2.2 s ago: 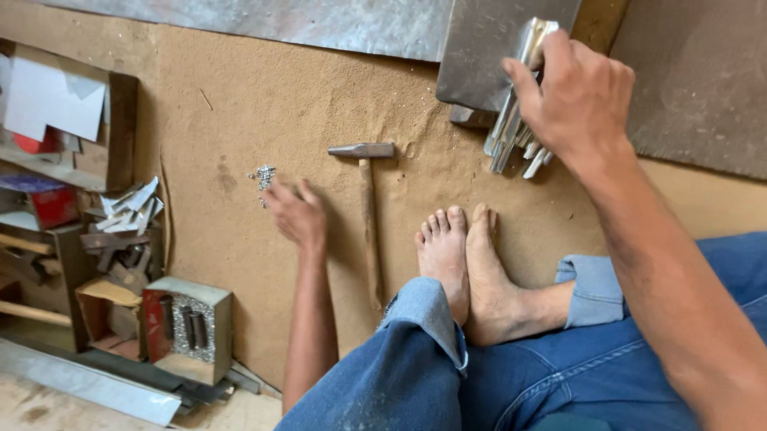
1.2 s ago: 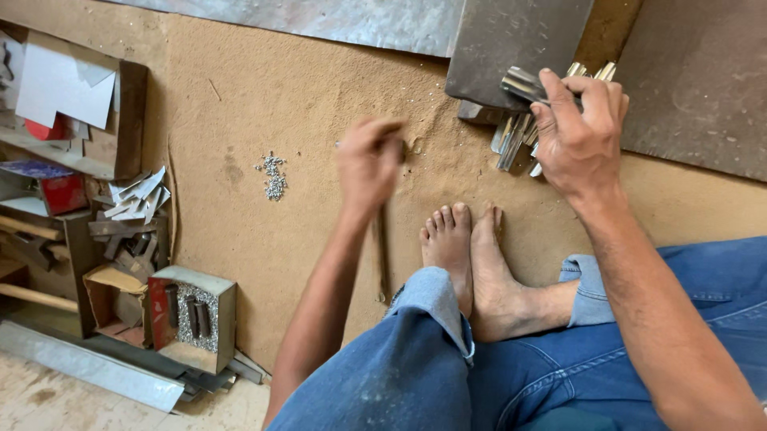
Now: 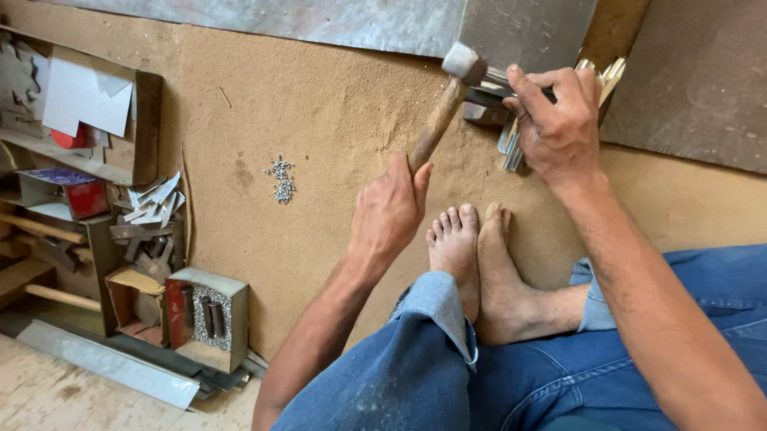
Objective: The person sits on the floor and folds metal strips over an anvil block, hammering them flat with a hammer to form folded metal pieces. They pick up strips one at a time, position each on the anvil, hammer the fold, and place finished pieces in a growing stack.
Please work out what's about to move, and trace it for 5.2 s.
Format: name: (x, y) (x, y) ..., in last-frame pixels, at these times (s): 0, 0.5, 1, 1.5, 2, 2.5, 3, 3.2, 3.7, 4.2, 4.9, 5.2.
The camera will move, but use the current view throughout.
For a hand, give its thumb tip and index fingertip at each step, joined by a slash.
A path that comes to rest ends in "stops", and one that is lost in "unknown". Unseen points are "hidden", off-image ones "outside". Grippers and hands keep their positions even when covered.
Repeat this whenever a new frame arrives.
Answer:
hammer with wooden handle: (440, 117) (436, 113) (379, 189) (379, 189) (379, 189) (378, 200) (446, 144) (452, 149) (473, 123) (391, 176) (398, 182) (398, 182)
folded metal strip: (506, 84) (510, 83) hidden hidden hidden hidden hidden hidden hidden hidden outside outside
folded metal strip: hidden hidden hidden (596, 117) (551, 52) (525, 84) (532, 90) (535, 92) (542, 72) (551, 50) (545, 95) (550, 118)
left hand: (430, 172)/(406, 175) (426, 153)/(409, 152) (319, 167)/(303, 162) (349, 151)/(346, 145) (456, 131)/(433, 106) (386, 241)/(381, 245) (427, 206)/(406, 196) (427, 214)/(405, 202) (416, 211)/(402, 192) (376, 192)/(367, 188) (296, 175)/(293, 172) (385, 154)/(385, 145)

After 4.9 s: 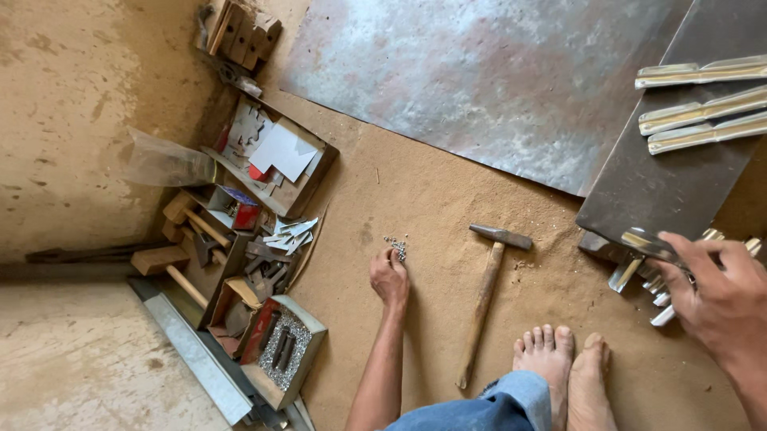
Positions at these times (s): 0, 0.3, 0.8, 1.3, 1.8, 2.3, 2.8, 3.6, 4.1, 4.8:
hammer with wooden handle: (489, 285) (489, 285) (489, 285) (508, 278) (557, 298) (561, 303) (473, 291) (473, 291) (468, 290) (545, 277)
folded metal strip: (665, 250) (669, 272) (644, 236) (635, 238) (621, 231) (614, 229) hidden hidden hidden hidden
folded metal strip: hidden hidden hidden hidden hidden hidden hidden outside (660, 206) (636, 238)
left hand: (397, 250)/(395, 247) (489, 256)/(490, 249) (540, 259)/(523, 238) (490, 325)/(477, 328) (530, 314)/(509, 298) (530, 307)/(518, 284) (454, 307)/(451, 301) (603, 222)/(599, 212) (473, 317)/(450, 307) (513, 322)/(501, 308)
right hand: (656, 265)/(667, 240) (669, 285)/(680, 263) (644, 252)/(653, 222) (629, 250)/(636, 229) (641, 257)/(634, 234) (644, 262)/(638, 248) unknown

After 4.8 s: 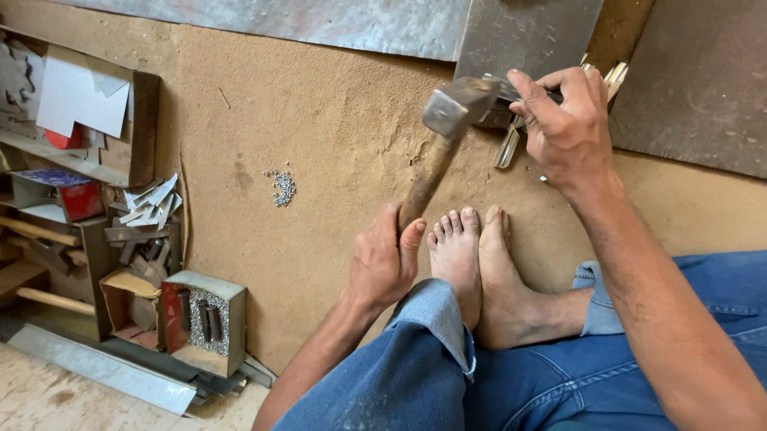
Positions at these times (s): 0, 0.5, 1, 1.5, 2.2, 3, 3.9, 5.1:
hammer with wooden handle: (434, 170) (443, 162) (443, 142) (387, 192) (387, 192) (387, 192) (443, 154) (384, 184)
folded metal strip: (518, 95) (526, 94) (517, 94) (538, 88) (576, 77) (589, 95) (536, 91) (541, 50)
left hand: (420, 221)/(406, 211) (430, 206)/(409, 199) (426, 186)/(406, 175) (299, 181)/(293, 177) (289, 182)/(281, 182) (491, 85)/(478, 76) (430, 197)/(409, 188) (390, 205)/(387, 214)

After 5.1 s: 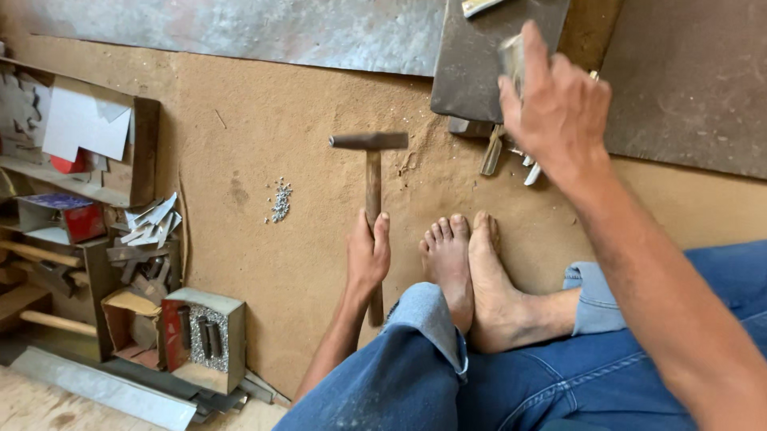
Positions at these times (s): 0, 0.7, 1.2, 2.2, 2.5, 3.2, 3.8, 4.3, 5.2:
hammer with wooden handle: (373, 194) (412, 150) (445, 164) (356, 224) (359, 223) (359, 223) (359, 223) (379, 217) (412, 173)
folded metal strip: (513, 62) (484, 98) (499, 98) outside outside stops
folded metal strip: hidden hidden hidden hidden hidden (519, 149) (530, 89) (498, 97) (501, 106)
left hand: (384, 215)/(381, 225) (418, 204)/(407, 198) (431, 204)/(410, 198) (393, 203)/(382, 200) (302, 187)/(271, 188) (293, 199)/(296, 196) (438, 116)/(438, 105) (393, 227)/(374, 228) (415, 206)/(399, 201)
right hand: (501, 90)/(526, 39) (493, 123)/(492, 91) (494, 122)/(491, 93) (492, 6)/outside (550, 69)/(562, 37) (527, 167)/(536, 179) (557, 94)/(567, 87) (495, 115)/(492, 83) (489, 120)/(480, 89)

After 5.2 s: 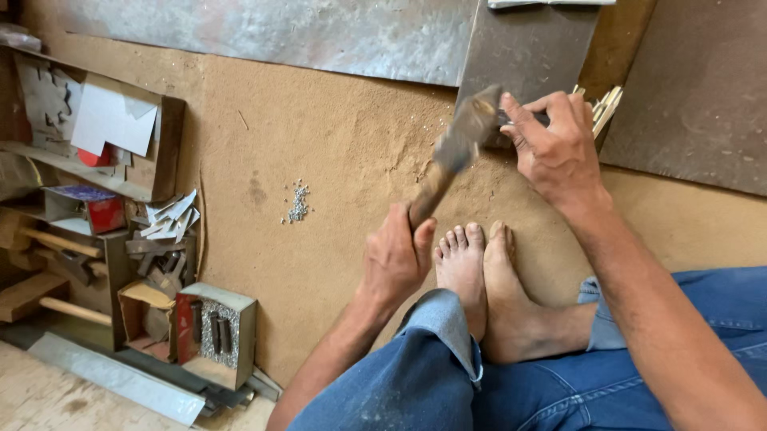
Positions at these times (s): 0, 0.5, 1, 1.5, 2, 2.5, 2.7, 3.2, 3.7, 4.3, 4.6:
hammer with wooden handle: (436, 182) (461, 188) (389, 200) (389, 200) (389, 200) (420, 184) (454, 167) (440, 146) (397, 181) (398, 190) (398, 190)
folded metal strip: (521, 117) (485, 105) (532, 107) (545, 106) (523, 110) (521, 115) (522, 115) (525, 115) (522, 69) hidden hidden
left hand: (431, 213)/(415, 207) (440, 219)/(422, 199) (392, 213)/(383, 209) (453, 167)/(457, 161) (420, 174)/(399, 165) (413, 232)/(404, 234) (437, 206)/(420, 202) (424, 194)/(405, 190) (411, 206)/(405, 211) (419, 204)/(419, 202) (495, 112)/(478, 112)
right hand: (508, 131)/(501, 101) (508, 131)/(507, 106) (525, 108)/(555, 55) (539, 127)/(547, 95) (520, 123)/(524, 95) (516, 126)/(517, 103) (515, 128)/(513, 102) (526, 126)/(517, 109) (529, 74)/(514, 56) (551, 140)/(556, 129) (548, 146)/(541, 137)

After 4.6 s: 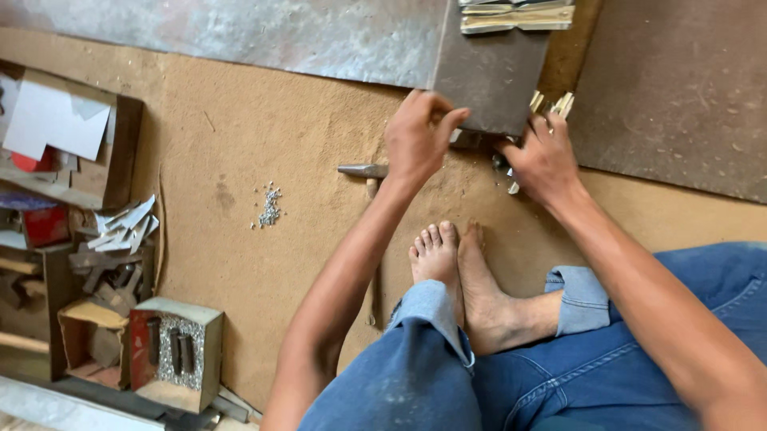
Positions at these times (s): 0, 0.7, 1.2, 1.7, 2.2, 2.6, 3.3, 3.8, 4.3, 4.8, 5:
hammer with wooden handle: (373, 192) (363, 216) (425, 178) (432, 147) (384, 157) (377, 193) (377, 193) (377, 193) (416, 186) (436, 142) (430, 134)
folded metal strip: (513, 153) (485, 117) (481, 122) (471, 122) (477, 110) (501, 107) (528, 115) (488, 117) (483, 116) (481, 119) hidden
left hand: (461, 116)/(445, 116) (362, 247)/(354, 254) (407, 221)/(391, 215) (408, 209)/(388, 206) (382, 200)/(374, 206) (344, 222)/(345, 218) (462, 108)/(459, 102) (389, 200)/(361, 185) (401, 226)/(387, 221) (418, 192)/(396, 189) (404, 196)/(380, 185)
right hand: (509, 150)/(502, 142) (492, 118)/(497, 113) (480, 121)/(487, 119) (479, 121)/(487, 118) (485, 110)/(489, 100) (519, 111)/(512, 79) (533, 124)/(537, 106) (482, 132)/(487, 104) (477, 132)/(483, 107) (478, 133)/(478, 106) (492, 142)/(495, 119)

